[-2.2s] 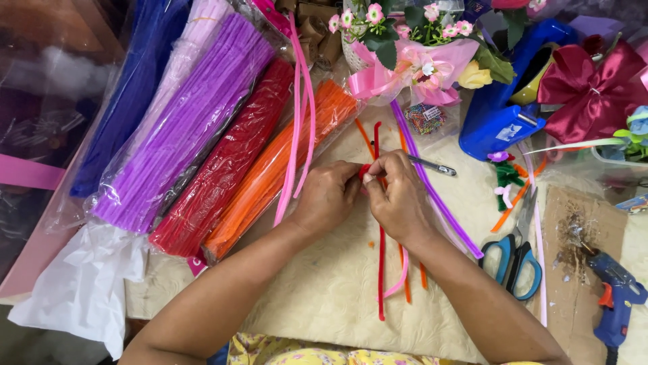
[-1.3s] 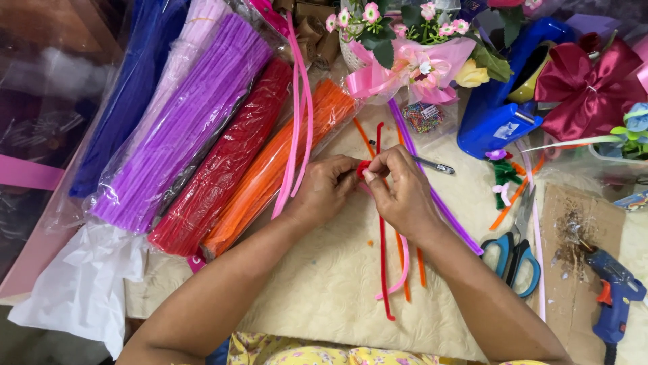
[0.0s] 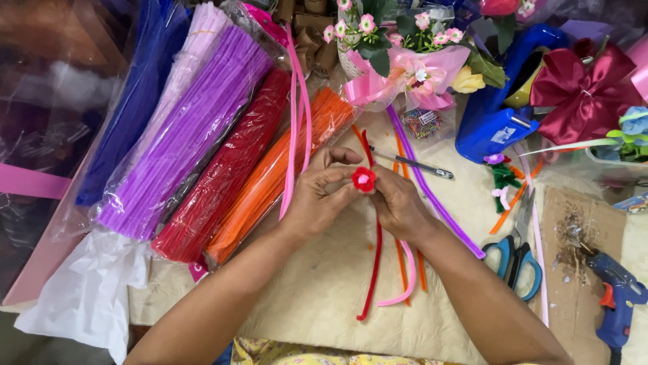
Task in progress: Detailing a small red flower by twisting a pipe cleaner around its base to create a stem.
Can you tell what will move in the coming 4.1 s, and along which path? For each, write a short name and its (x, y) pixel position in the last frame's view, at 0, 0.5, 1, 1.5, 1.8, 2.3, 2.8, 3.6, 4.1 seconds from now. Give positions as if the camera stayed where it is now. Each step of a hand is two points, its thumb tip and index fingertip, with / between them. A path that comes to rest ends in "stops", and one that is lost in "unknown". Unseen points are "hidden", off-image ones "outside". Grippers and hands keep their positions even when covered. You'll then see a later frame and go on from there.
left hand: (367, 187)/(370, 175) (369, 189)/(379, 167) (364, 190)/(365, 171) (362, 186)/(365, 172) (362, 188)/(365, 175) (364, 187)/(365, 173) (366, 182)/(366, 169) (357, 175)/(363, 163) (366, 183)/(366, 172)
right hand: (365, 183)/(361, 189) (376, 179)/(367, 177) (372, 180)/(368, 171) (369, 179)/(369, 184) (368, 179)/(368, 187) (369, 178)/(368, 187) (370, 180)/(365, 183) (370, 184)/(362, 185) (366, 189)/(366, 198)

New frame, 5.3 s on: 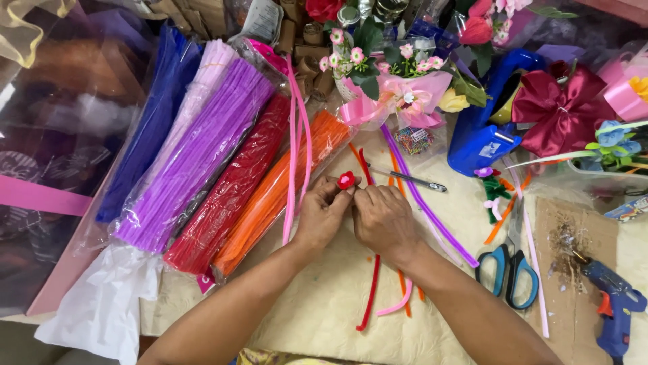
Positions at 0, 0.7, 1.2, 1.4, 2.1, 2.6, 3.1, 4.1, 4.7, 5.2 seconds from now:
small red pipe-cleaner flower with pink stem: (346, 181) (347, 179) (357, 180) (355, 179) (364, 187) (365, 190) (365, 193) (369, 192) (360, 169) (326, 155)
left hand: (349, 187)/(351, 196) (348, 187)/(351, 192) (352, 188)/(356, 192) (351, 186)/(356, 190) (353, 191)/(363, 190) (356, 192)/(365, 190) (358, 197)/(366, 194) (359, 197)/(368, 197) (365, 176)/(374, 170) (333, 159)/(341, 153)
right hand: (361, 201)/(362, 206) (363, 204)/(360, 206) (368, 202)/(367, 203) (365, 203)/(366, 201) (372, 190)/(367, 175) (367, 189)/(364, 176) (374, 191)/(367, 183) (372, 190)/(372, 186) (369, 197)/(363, 192) (364, 203)/(353, 204)

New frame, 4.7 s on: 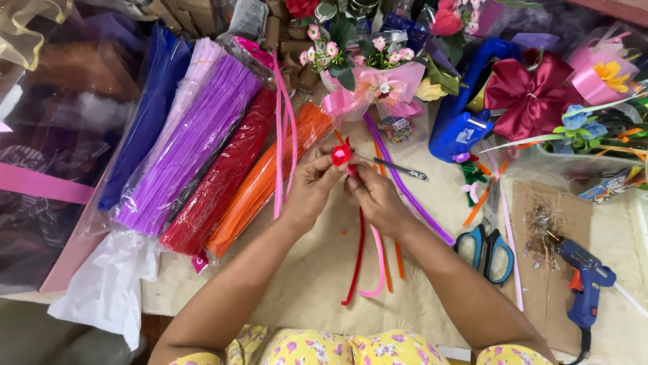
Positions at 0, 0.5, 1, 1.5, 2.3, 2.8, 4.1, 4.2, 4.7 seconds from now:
small red pipe-cleaner flower with pink stem: (341, 156) (310, 144) (301, 141) (306, 146) (346, 173) (350, 179) (347, 182) (348, 182) (349, 187)
left hand: (345, 162)/(354, 157) (316, 147)/(324, 142) (304, 147)/(312, 144) (308, 152)/(318, 152) (340, 180)/(348, 185) (351, 187)/(359, 181) (341, 185)/(348, 180) (341, 185)/(347, 183) (342, 189)/(344, 189)
right hand: (351, 182)/(346, 178) (347, 188)/(337, 190) (335, 201)/(331, 213) (316, 234)/(319, 242) (358, 176)/(352, 159) (345, 183)/(341, 157) (353, 180)/(350, 173) stops

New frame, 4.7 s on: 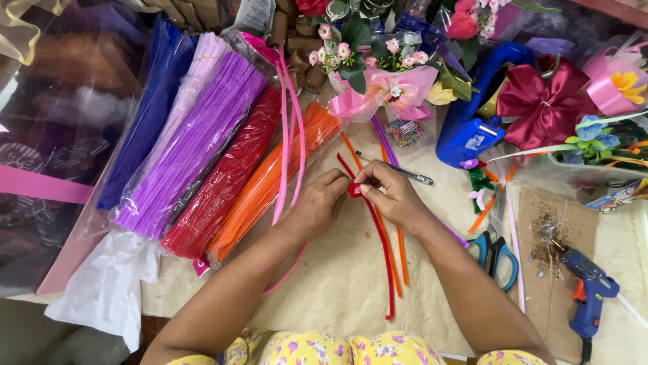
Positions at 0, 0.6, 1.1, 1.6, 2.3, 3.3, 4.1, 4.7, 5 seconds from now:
small red pipe-cleaner flower with pink stem: (355, 191) (356, 188) (362, 187) (354, 179) (351, 178) (352, 183) (343, 173) stops
left hand: (348, 192)/(349, 192) (349, 187)/(352, 177) (358, 194)/(361, 185) (344, 183)/(352, 168) (345, 182)/(351, 176) (346, 185)/(351, 178) (348, 173)/(352, 176) (350, 176)/(354, 182) (350, 173)/(354, 174)
right hand: (361, 186)/(357, 181) (360, 183)/(359, 177) (365, 181)/(365, 179) (366, 175)/(360, 168) (365, 176)/(363, 166) (362, 181)/(358, 180) (343, 195)/(332, 191) (346, 194)/(341, 189) (347, 189)/(344, 192)

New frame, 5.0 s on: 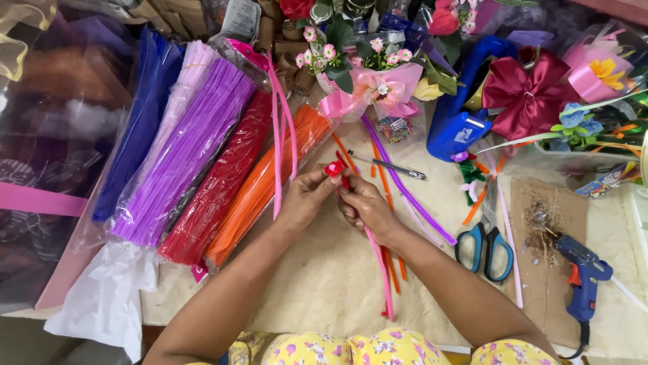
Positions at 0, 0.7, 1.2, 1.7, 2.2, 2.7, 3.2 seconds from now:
small red pipe-cleaner flower with pink stem: (334, 170) (337, 176) (341, 178) (345, 184) (345, 187) (350, 197) (350, 191)
left hand: (342, 172)/(346, 173) (339, 183)/(341, 187) (336, 179)/(343, 177) (339, 185)/(342, 187) (338, 188)/(342, 189) (344, 196)/(341, 202) (340, 189)/(344, 190)
right hand: (340, 188)/(337, 192) (339, 196)/(336, 204) (336, 194)/(333, 177) (343, 192)/(344, 173) (356, 186)/(351, 167) (355, 190)/(358, 190) (357, 183)/(358, 185)

